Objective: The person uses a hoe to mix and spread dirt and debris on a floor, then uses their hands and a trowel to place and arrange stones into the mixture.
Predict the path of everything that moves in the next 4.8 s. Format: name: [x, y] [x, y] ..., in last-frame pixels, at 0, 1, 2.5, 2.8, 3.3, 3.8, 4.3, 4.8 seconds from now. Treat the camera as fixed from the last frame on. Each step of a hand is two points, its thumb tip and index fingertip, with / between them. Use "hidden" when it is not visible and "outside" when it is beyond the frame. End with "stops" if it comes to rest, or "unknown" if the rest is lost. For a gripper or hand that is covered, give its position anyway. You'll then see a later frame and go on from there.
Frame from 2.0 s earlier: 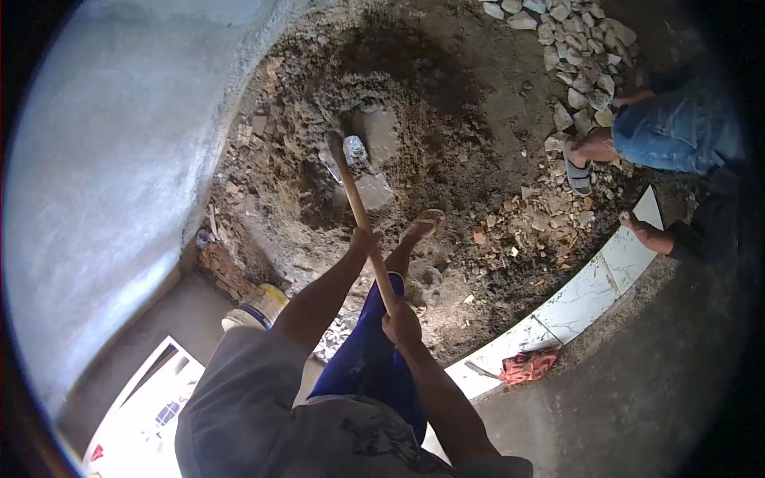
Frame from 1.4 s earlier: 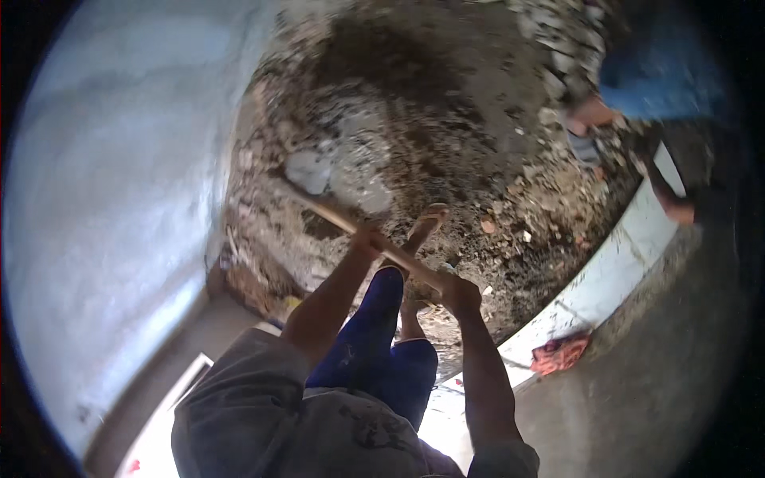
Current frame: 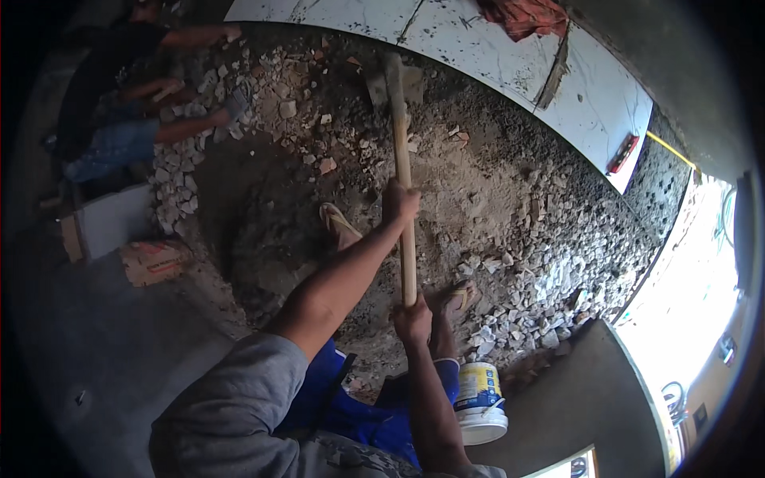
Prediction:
hoe with wooden handle: [403, 167] [407, 227] [435, 167] [432, 236] [494, 207] [454, 274] [528, 230] [469, 277]
left hand: [415, 189]/[406, 187] [418, 264]/[409, 255] [444, 192]/[432, 184] [445, 274]/[435, 263] [503, 234]/[493, 227] [451, 316]/[442, 305] [528, 252]/[521, 240] [470, 323]/[463, 313]
right hand: [400, 307]/[409, 302] [384, 361]/[393, 359] [417, 304]/[429, 303] [415, 365]/[426, 364] [440, 324]/[452, 324] [390, 385]/[398, 384] [451, 324]/[459, 322] [399, 385]/[407, 386]

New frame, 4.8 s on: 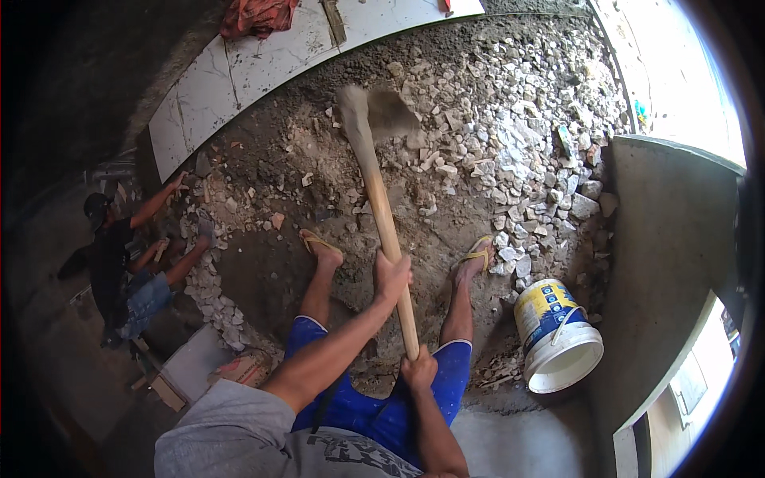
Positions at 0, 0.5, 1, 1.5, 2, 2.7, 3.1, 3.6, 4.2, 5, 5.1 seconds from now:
hoe with wooden handle: [382, 215] [451, 185] [430, 129] [449, 226] [399, 121] [444, 233] [399, 132] [398, 196] [340, 163] [380, 256] [377, 254]
left hand: [407, 255]/[397, 250] [459, 222]/[448, 215] [447, 155]/[434, 150] [467, 268]/[457, 262] [420, 136]/[409, 134] [455, 276]/[443, 268] [414, 158]/[402, 153] [417, 224]/[408, 222] [361, 183]/[352, 181] [404, 285]/[397, 282] [403, 287]/[396, 283]
right hand: [407, 358]/[416, 356] [443, 332]/[450, 325] [438, 281]/[449, 274] [450, 371]/[461, 366] [426, 256]/[438, 254] [432, 376]/[441, 374] [404, 276]/[415, 269] [419, 332]/[428, 328] [383, 302]/[393, 296] [428, 382]/[436, 378] [428, 384]/[437, 380]

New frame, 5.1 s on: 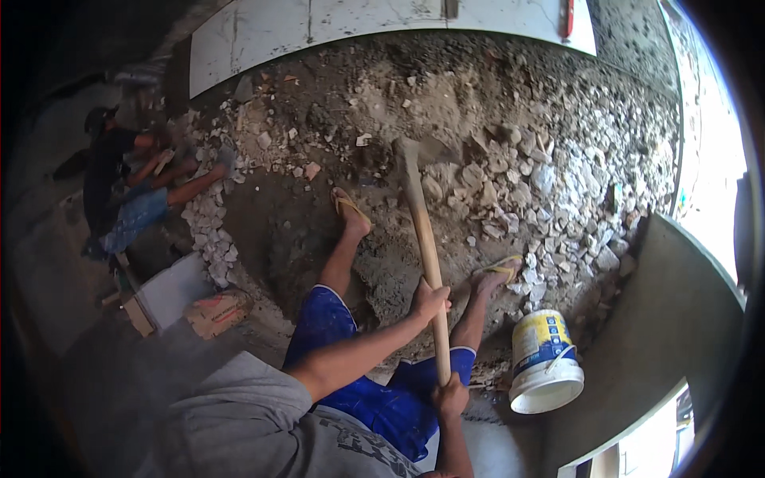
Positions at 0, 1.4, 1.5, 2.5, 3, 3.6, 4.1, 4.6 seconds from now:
hoe with wooden handle: [427, 245] [257, 120] [256, 128] [263, 136] [297, 188] [295, 159] [328, 195] [262, 135]
left hand: [446, 285]/[437, 279] [276, 123]/[271, 125] [273, 128]/[268, 132] [277, 138]/[275, 141] [313, 202]/[306, 203] [312, 173]/[298, 171] [349, 224]/[341, 222] [274, 148]/[267, 150]
right hand: [438, 383]/[447, 381] [311, 201]/[320, 194] [305, 203]/[314, 197] [314, 208]/[321, 202] [344, 280]/[352, 274] [332, 259]/[341, 252] [372, 310]/[381, 300] [305, 227]/[314, 218]

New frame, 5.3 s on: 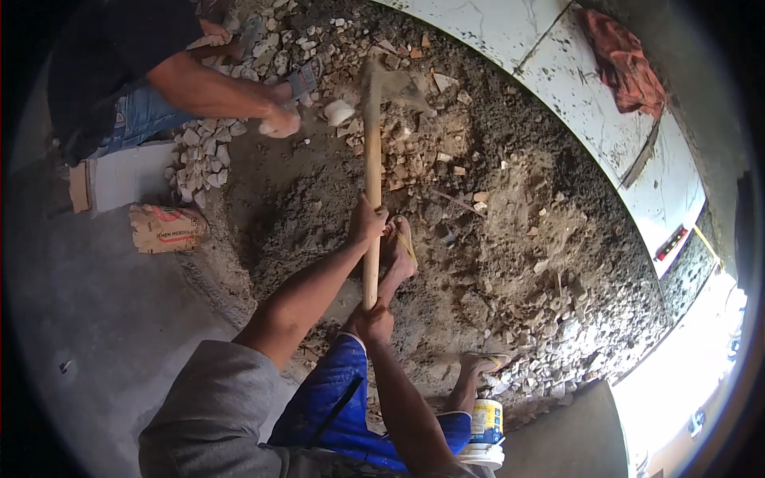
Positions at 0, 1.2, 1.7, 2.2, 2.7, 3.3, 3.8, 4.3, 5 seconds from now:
hoe with wooden handle: [373, 177] [421, 280] [468, 276] [451, 298] [353, 72] [352, 166] [361, 93] [385, 180] [421, 294]
left hand: [383, 209]/[370, 201] [438, 319]/[425, 307] [470, 305]/[456, 290] [460, 342]/[448, 331] [371, 82]/[356, 81] [367, 195]/[351, 184] [387, 111]/[374, 109] [401, 212]/[385, 206] [436, 327]/[422, 316]
right hand: [362, 310]/[372, 305] [414, 403]/[424, 395] [437, 396]/[444, 390] [429, 421]/[437, 417] [370, 183]/[382, 183] [358, 295]/[367, 288] [390, 226]/[402, 220] [387, 319]/[394, 313] [427, 410]/[432, 407]

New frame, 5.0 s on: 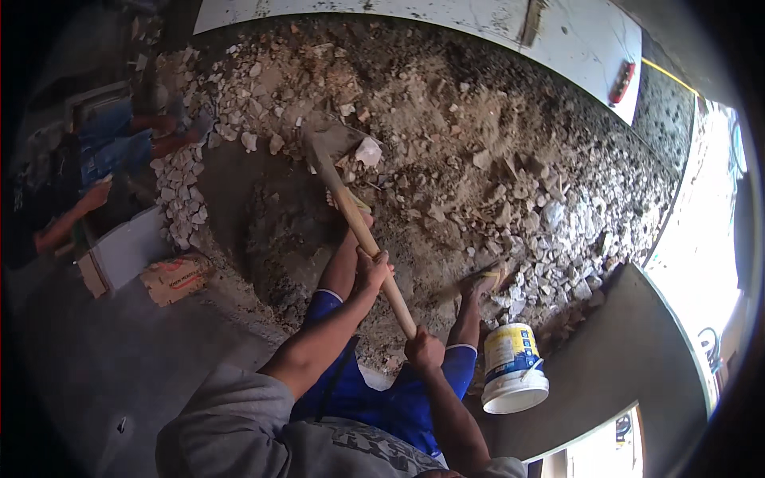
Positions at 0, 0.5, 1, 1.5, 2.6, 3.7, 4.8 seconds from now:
hoe with wooden handle: [357, 225] [418, 271] [432, 260] [476, 314] [479, 324] [537, 295] [538, 278]
left hand: [387, 251]/[371, 246] [437, 309]/[424, 299] [448, 283]/[437, 276] [479, 335]/[470, 323] [474, 353]/[461, 342] [524, 326]/[522, 309] [527, 314]/[520, 295]
right hand: [414, 340]/[418, 336] [430, 397]/[438, 396] [437, 368]/[442, 367] [450, 401]/[458, 398] [428, 409]/[436, 409] [463, 376]/[470, 372] [469, 360]/[473, 359]

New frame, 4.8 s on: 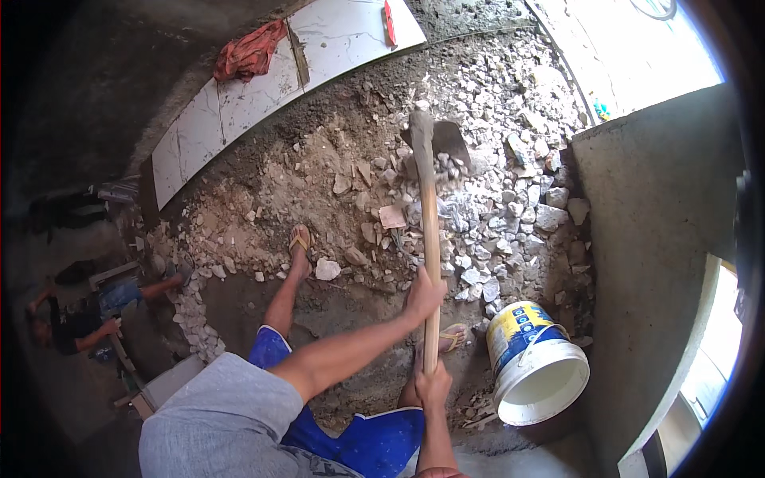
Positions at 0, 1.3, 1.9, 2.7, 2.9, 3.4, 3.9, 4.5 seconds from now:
hoe with wooden handle: [432, 239] [421, 283] [519, 151] [515, 132] [506, 114] [471, 232] [491, 242] [454, 147]
left hand: [441, 281]/[424, 268] [435, 340]/[421, 318] [512, 190]/[498, 154] [519, 155]/[502, 124] [506, 144]/[489, 107] [469, 276]/[458, 260] [484, 295]/[476, 269] [461, 197]/[440, 159]
right hand: [419, 369]/[428, 367] [406, 414]/[417, 410] [471, 261]/[473, 260] [471, 260]/[478, 256] [477, 225]/[480, 223] [432, 363]/[440, 358] [431, 370]/[440, 367] [443, 253]/[449, 250]

